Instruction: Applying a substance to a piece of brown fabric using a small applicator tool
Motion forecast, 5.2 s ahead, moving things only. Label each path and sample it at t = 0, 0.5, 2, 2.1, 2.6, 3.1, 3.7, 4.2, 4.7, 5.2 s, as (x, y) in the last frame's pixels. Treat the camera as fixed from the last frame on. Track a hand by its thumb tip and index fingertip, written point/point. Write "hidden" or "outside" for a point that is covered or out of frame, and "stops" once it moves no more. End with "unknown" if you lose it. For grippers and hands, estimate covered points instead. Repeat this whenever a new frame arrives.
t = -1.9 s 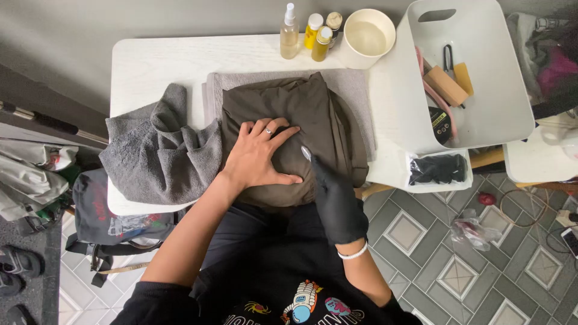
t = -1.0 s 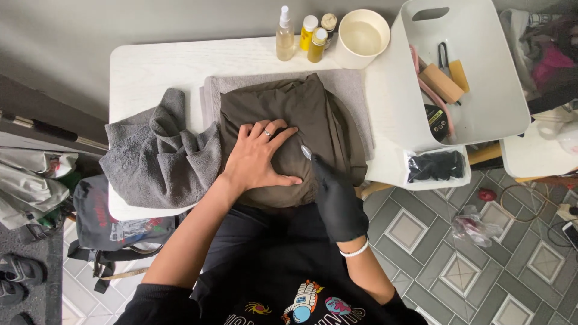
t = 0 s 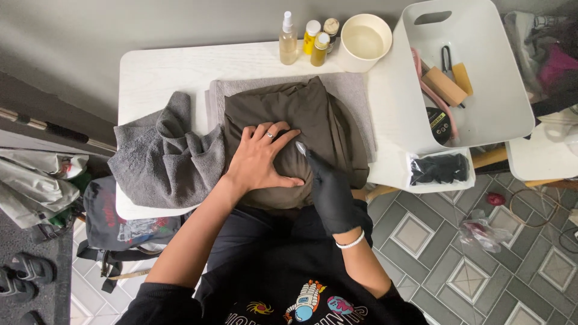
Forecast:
clear toothbrush: (303, 150) (297, 149) (287, 160) (301, 161) (301, 164) (292, 160) (305, 155) (303, 154) (297, 155) (296, 157)
right hand: (287, 176)/(296, 165) (280, 169)/(292, 158) (277, 173)/(292, 159) (290, 176)/(305, 161) (309, 181)/(315, 163) (294, 178)/(306, 155) (304, 182)/(311, 159) (302, 181)/(306, 159) (309, 169)/(315, 148) (313, 169)/(324, 143)

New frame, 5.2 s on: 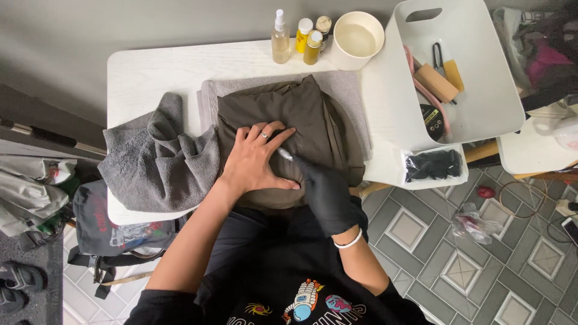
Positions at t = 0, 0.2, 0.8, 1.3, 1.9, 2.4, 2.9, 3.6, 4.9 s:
clear toothbrush: (287, 156) (302, 148) (302, 142) (307, 146) (308, 146) (307, 144) (311, 152) (270, 161) (286, 159)
left hand: (296, 188)/(293, 130) (295, 189)/(292, 130) (296, 189)/(293, 129) (297, 188)/(292, 129) (296, 188)/(291, 130) (297, 188)/(293, 130) (278, 174)/(265, 128) (281, 187)/(254, 130) (272, 184)/(241, 133)
right hand: (305, 168)/(315, 141) (299, 165)/(303, 142) (301, 155)/(303, 136) (304, 158)/(306, 152) (303, 162)/(308, 151) (299, 160)/(303, 144) (307, 180)/(312, 161) (278, 171)/(290, 154) (285, 175)/(293, 159)

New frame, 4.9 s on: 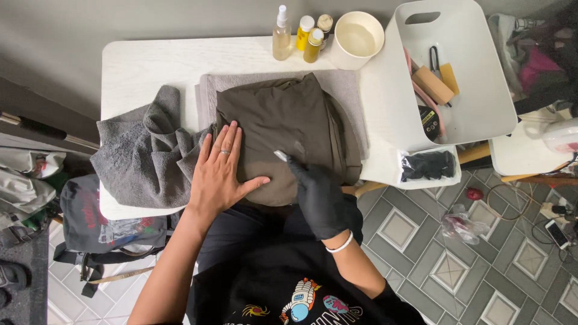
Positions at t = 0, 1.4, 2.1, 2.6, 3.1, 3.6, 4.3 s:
clear toothbrush: (284, 157) (306, 144) (328, 138) (335, 133) (310, 123) (319, 120) (309, 124)
crumpled dark gray towel: (151, 155) (151, 155) (151, 155) (151, 155) (149, 153) (192, 148) (154, 143)
left hand: (269, 182)/(240, 130) (268, 180)/(236, 130) (234, 184)/(223, 170) (225, 177)/(218, 166) (200, 143)/(197, 144) (300, 168)/(302, 158) (194, 151)/(171, 137)
right hand: (283, 173)/(290, 158) (313, 166)/(317, 143) (324, 154)/(332, 142) (330, 154)/(342, 136) (314, 140)/(319, 128) (319, 134)/(330, 118) (312, 139)/(319, 122)

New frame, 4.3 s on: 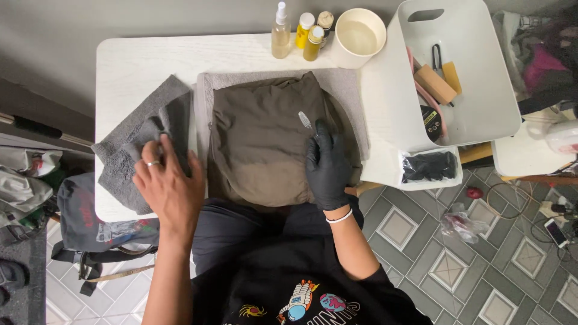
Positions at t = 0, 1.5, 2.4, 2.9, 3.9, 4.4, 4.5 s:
clear toothbrush: (308, 125) (357, 40) (356, 37) (359, 47) (307, 101) (289, 111) (285, 113)
left hand: (190, 152)/(166, 138) (234, 189)/(224, 175) (235, 208)/(223, 213) (237, 209)/(224, 206) (229, 193)/(215, 190) (229, 199)/(216, 184) (225, 200)/(214, 184)
right hand: (311, 140)/(319, 123) (372, 60)/(367, 55) (376, 43)/(372, 35) (369, 61)/(372, 65) (319, 117)/(303, 121) (294, 135)/(301, 117) (296, 135)/(297, 120)

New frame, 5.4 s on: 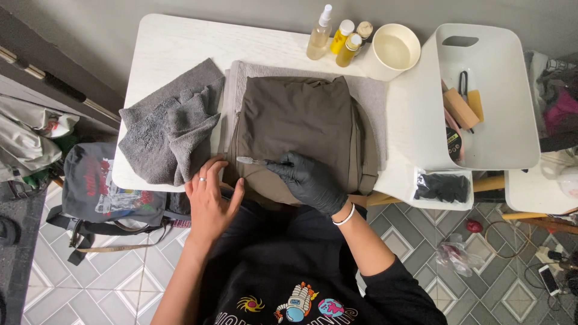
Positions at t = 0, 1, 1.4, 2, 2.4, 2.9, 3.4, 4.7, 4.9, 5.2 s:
clear toothbrush: (255, 162) (256, 169) (252, 166) (252, 174) (254, 160) (254, 162) (258, 168) (263, 168) (262, 165) (262, 172)
left hand: (243, 181)/(227, 164) (244, 185)/(244, 154) (242, 184)/(239, 152) (239, 185)/(241, 148) stops
right hand: (279, 171)/(267, 161) (278, 174)/(270, 173) (274, 172)/(266, 169) (272, 172)/(265, 165) (274, 168)/(266, 162) (276, 170)/(267, 162) (275, 175)/(266, 167) (283, 172)/(275, 164) (283, 172)/(273, 164) (281, 177)/(273, 172)

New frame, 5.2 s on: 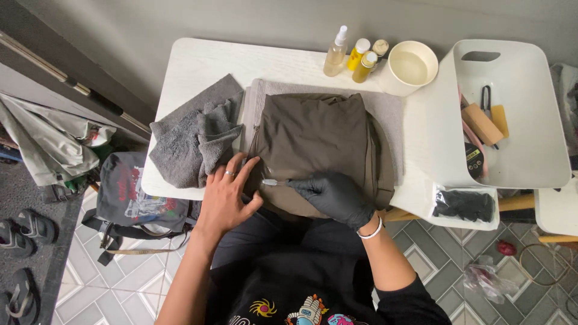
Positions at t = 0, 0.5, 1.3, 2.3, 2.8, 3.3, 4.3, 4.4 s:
clear toothbrush: (277, 182) (278, 184) (280, 186) (285, 172) (285, 184) (286, 169) (285, 167) (281, 180)
right hand: (295, 188)/(287, 183) (300, 188)/(293, 184) (298, 182)/(290, 174) (302, 173)/(304, 161) (305, 190)/(300, 179) (300, 180)/(295, 172) (300, 176)/(295, 169) (298, 187)/(293, 180)

